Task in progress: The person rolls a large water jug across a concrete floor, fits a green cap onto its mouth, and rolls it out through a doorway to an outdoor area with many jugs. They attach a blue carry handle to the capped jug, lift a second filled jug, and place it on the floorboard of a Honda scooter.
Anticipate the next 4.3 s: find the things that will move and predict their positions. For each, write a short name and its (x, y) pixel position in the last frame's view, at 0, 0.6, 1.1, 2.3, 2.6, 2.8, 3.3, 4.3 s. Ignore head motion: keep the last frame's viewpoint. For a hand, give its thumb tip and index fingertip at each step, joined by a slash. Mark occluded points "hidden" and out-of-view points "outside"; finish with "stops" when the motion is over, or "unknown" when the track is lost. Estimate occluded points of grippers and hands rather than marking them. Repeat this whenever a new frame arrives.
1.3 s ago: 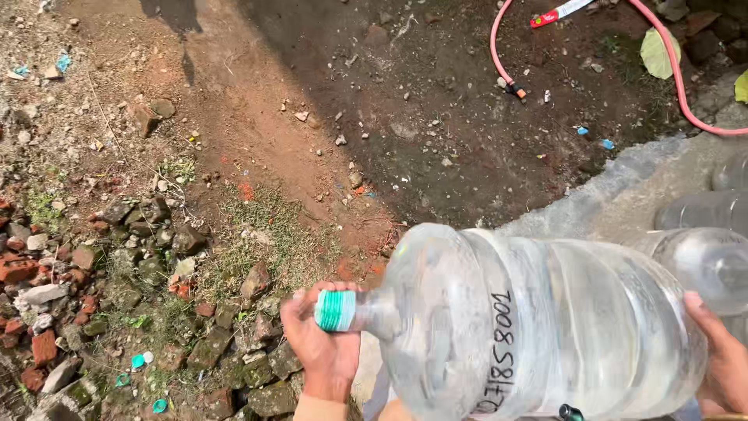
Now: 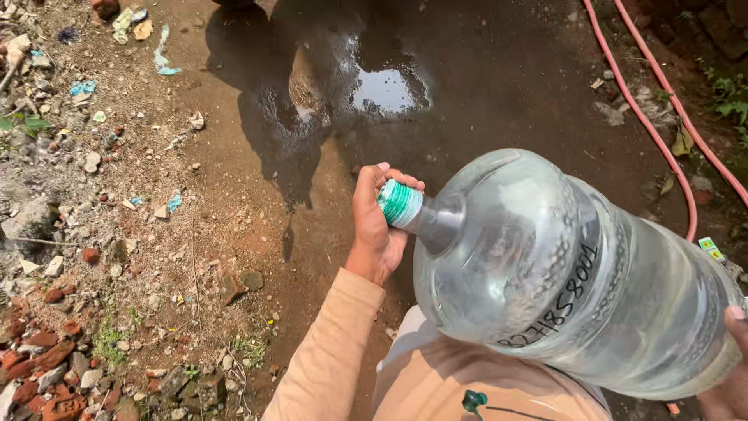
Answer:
large clear water jug with green cap: (573, 275) outside outside outside outside outside outside outside
left hand: (381, 166)/(398, 180) outside outside outside outside outside outside outside
right hand: (725, 298)/(686, 281) outside/(597, 13) outside outside outside outside outside outside

